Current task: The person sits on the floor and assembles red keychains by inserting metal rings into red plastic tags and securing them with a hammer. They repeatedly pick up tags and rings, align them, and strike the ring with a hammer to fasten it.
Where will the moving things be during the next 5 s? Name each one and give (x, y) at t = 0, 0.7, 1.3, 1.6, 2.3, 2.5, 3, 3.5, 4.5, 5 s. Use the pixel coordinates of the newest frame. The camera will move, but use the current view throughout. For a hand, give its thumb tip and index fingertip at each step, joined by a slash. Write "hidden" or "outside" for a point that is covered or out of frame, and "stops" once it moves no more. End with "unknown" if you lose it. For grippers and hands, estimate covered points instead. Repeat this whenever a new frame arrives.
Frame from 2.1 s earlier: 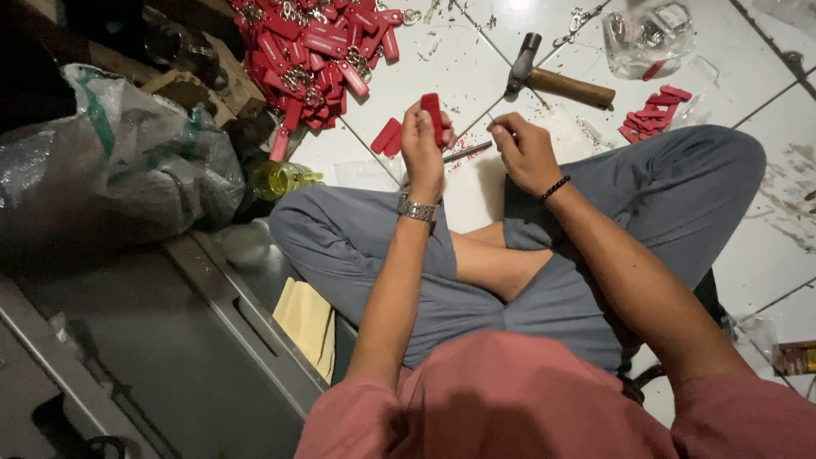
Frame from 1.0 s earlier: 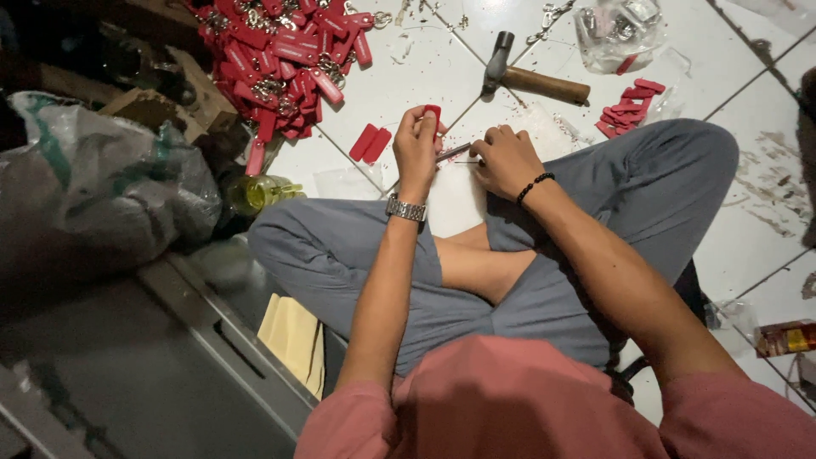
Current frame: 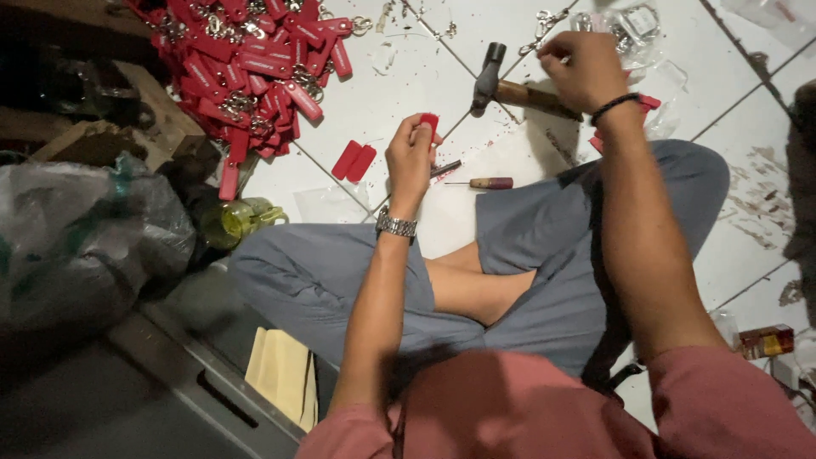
red keychain tag: (428, 128) (427, 127) (424, 130) (429, 126) (428, 125) (430, 124) (432, 126) (454, 141) stops
narrow red strap: hidden hidden hidden (565, 50) (546, 47) (542, 52) (514, 61) (475, 133) (475, 137) (471, 138)
left hand: (426, 126)/(432, 119) (424, 126)/(434, 126) (423, 126)/(433, 128) (428, 123)/(437, 125) (428, 123)/(437, 126) (428, 124)/(438, 126) (426, 126)/(437, 116) (444, 146)/(457, 129) (449, 140)/(464, 129) (456, 148)/(467, 131)
right hand: (551, 61)/(543, 58) (633, 79)/(646, 81) (620, 84)/(627, 90) (576, 61)/(572, 53) (552, 51)/(549, 52) (545, 60)/(543, 60) (520, 72)/(520, 68) (486, 130)/(485, 114) (484, 126)/(479, 119) (481, 124)/(474, 118)

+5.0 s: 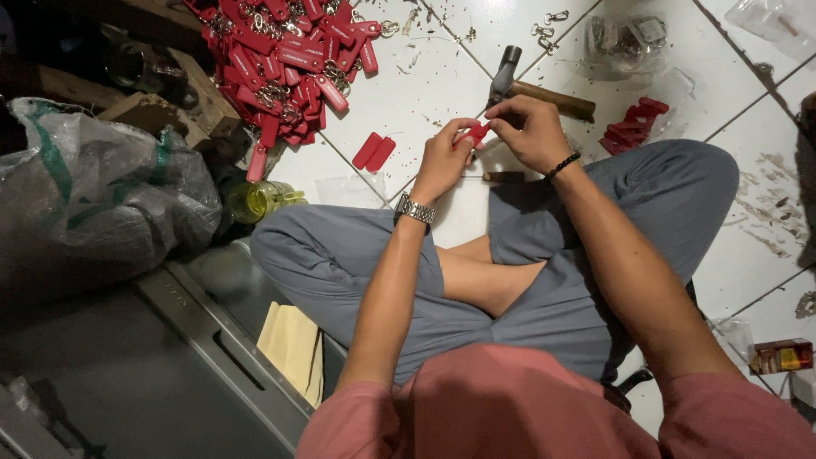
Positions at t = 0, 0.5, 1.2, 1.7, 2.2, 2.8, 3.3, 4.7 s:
narrow red strap: (485, 129) (484, 129) (482, 118) (479, 118) (480, 117) (476, 111) (479, 114) (484, 120)
left hand: (470, 141)/(481, 125) (473, 142)/(480, 129) (466, 134)/(473, 125) (461, 129)/(466, 126) (464, 129)/(468, 121) (461, 126)/(464, 126) (464, 125)/(468, 118) (467, 129)/(480, 121)
right hand: (494, 120)/(488, 113) (491, 122)/(486, 117) (498, 108)/(495, 104) (464, 19)/(464, 18) (426, 8)/(421, 11) (482, 29)/(480, 26) (500, 122)/(502, 118) (478, 122)/(486, 111)

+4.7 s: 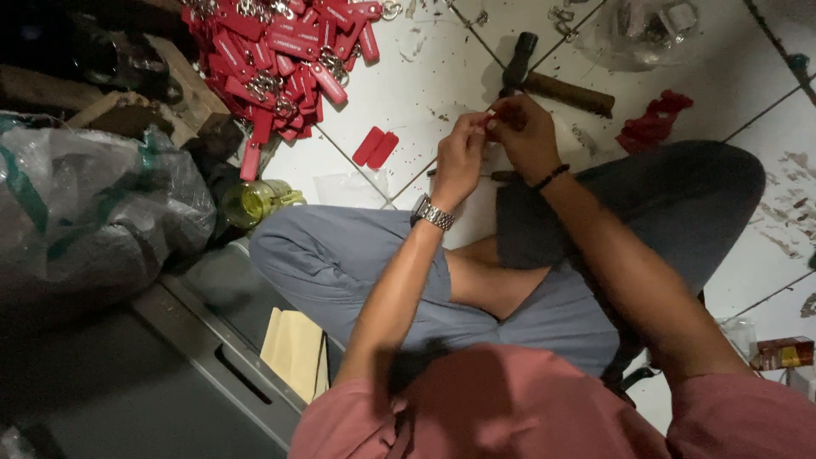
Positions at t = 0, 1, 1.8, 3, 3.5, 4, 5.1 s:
red keychain tag: (485, 124) (480, 135) (470, 122) stops
right hand: (485, 118)/(493, 105) (495, 118)/(486, 100) (497, 99)/(493, 112) (496, 99)/(494, 111) (495, 98)/(493, 109) (494, 100)/(493, 110) (500, 96)/(496, 103)

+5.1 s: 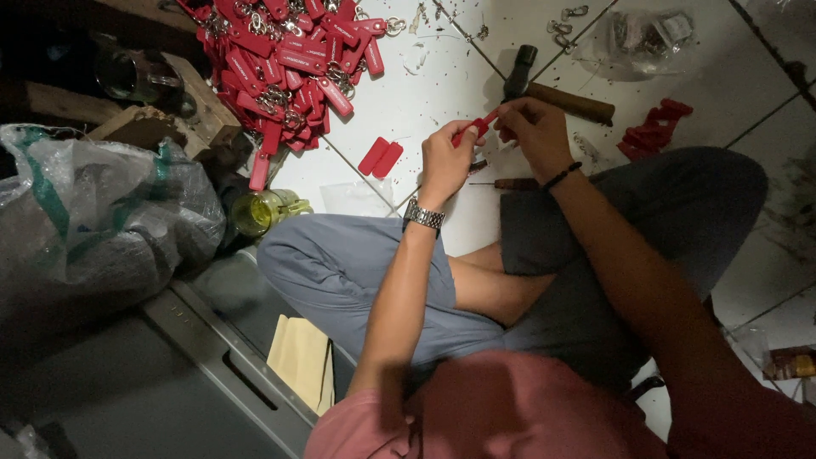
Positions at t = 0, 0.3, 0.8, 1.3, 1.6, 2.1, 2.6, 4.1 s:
metal swivel clasp: (564, 42) (564, 42) (564, 42) (564, 42) (564, 42) (564, 42) (564, 42) (504, 98)
right hand: (503, 106)/(499, 113) (503, 106)/(498, 113) (503, 104)/(497, 112) (515, 102)/(499, 107) (516, 101)/(501, 106) (502, 107)/(499, 111) (526, 90)/(519, 93) (509, 93)/(508, 80)

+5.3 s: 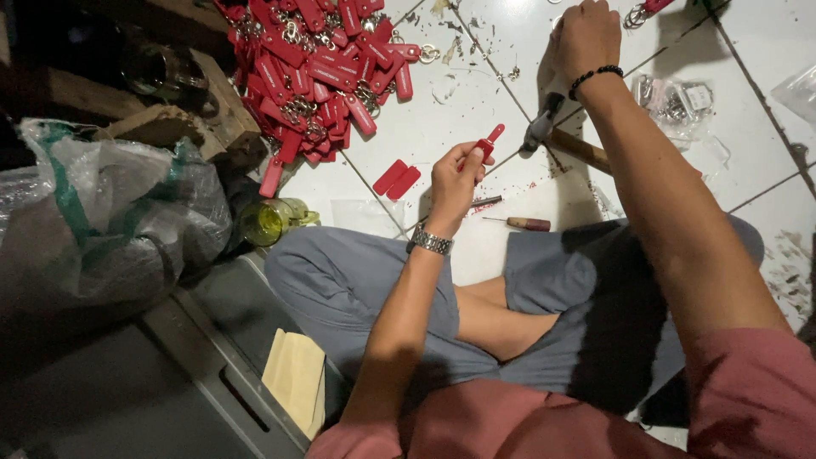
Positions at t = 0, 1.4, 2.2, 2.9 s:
red keychain tag: (481, 152) (496, 183) (493, 193) (489, 188)
narrow red strap: (495, 133) (504, 180) (508, 191) (501, 183)
left hand: (479, 150)/(488, 147) (496, 183)/(502, 183) (503, 195)/(508, 191) (498, 188)/(501, 188)
right hand: (573, 33)/(566, 37) (508, 193)/(509, 192) (508, 197)/(508, 189) (507, 186)/(508, 182)

